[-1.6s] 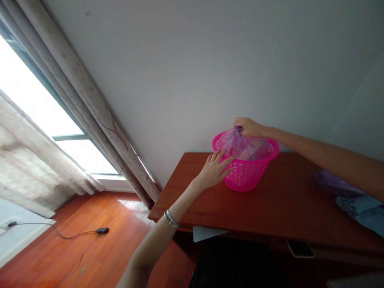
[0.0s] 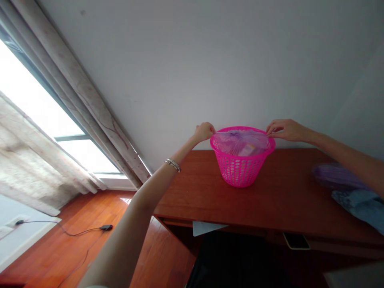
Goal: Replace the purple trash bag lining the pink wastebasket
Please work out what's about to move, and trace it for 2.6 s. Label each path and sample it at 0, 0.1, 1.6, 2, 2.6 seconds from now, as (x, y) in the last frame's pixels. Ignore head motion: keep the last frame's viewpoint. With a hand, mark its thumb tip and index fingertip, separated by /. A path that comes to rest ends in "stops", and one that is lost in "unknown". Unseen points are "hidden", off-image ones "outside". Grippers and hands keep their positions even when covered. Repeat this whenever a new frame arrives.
translucent purple trash bag with rubbish: (242, 146) (242, 146) (244, 142) (245, 147) (242, 155)
left hand: (212, 133)/(215, 134) (210, 133)/(213, 133) (231, 135)/(232, 132) (219, 153)/(221, 155) (189, 154)/(190, 151)
right hand: (267, 137)/(268, 137) (269, 138)/(271, 138) (266, 119)/(266, 123) (293, 149)/(290, 151) (292, 163)/(291, 160)

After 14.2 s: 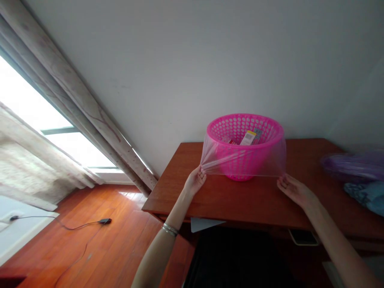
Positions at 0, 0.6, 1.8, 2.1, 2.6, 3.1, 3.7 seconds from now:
translucent purple trash bag with rubbish: (245, 152) (245, 152) (245, 150) (245, 149) (246, 144) (245, 138) (245, 135)
left hand: (200, 168)/(200, 167) (222, 172)/(225, 168) (199, 159)/(205, 160) (201, 161)/(208, 160) (200, 155)/(218, 149) (206, 128)/(209, 125) (196, 122)/(197, 123)
right hand: (284, 179)/(286, 175) (272, 170)/(272, 170) (285, 163)/(281, 163) (286, 164)/(284, 164) (288, 155)/(284, 148) (299, 132)/(300, 128) (311, 126)/(310, 125)

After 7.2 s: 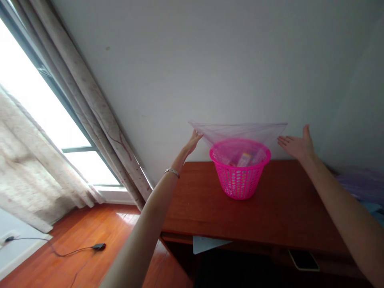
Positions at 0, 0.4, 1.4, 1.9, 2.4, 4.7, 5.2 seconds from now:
translucent purple trash bag with rubbish: (241, 148) (241, 148) (238, 149) (238, 147) (239, 148) (239, 105) (247, 98)
left hand: (202, 133)/(200, 129) (201, 117)/(210, 120) (205, 116)/(200, 120) (209, 108)/(204, 113) (206, 112)/(201, 117) (172, 29)/(172, 34) outside
right hand: (306, 127)/(283, 134) (276, 117)/(271, 126) (268, 118)/(270, 121) unknown

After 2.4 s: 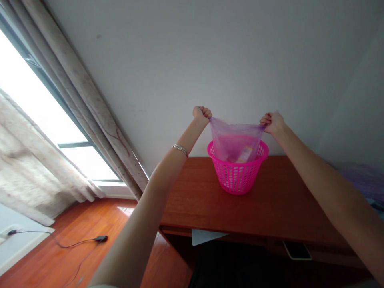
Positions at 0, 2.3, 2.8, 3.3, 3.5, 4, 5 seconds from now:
translucent purple trash bag with rubbish: (238, 144) (238, 99) (247, 92) (250, 174) (243, 185) (242, 195) (240, 201)
left hand: (204, 107)/(199, 111) (166, 14)/(166, 19) outside (155, 51)/(145, 65) (163, 85)/(153, 99) (202, 100)/(193, 120) (267, 122)/(254, 133)
right hand: (267, 113)/(270, 116) outside unknown

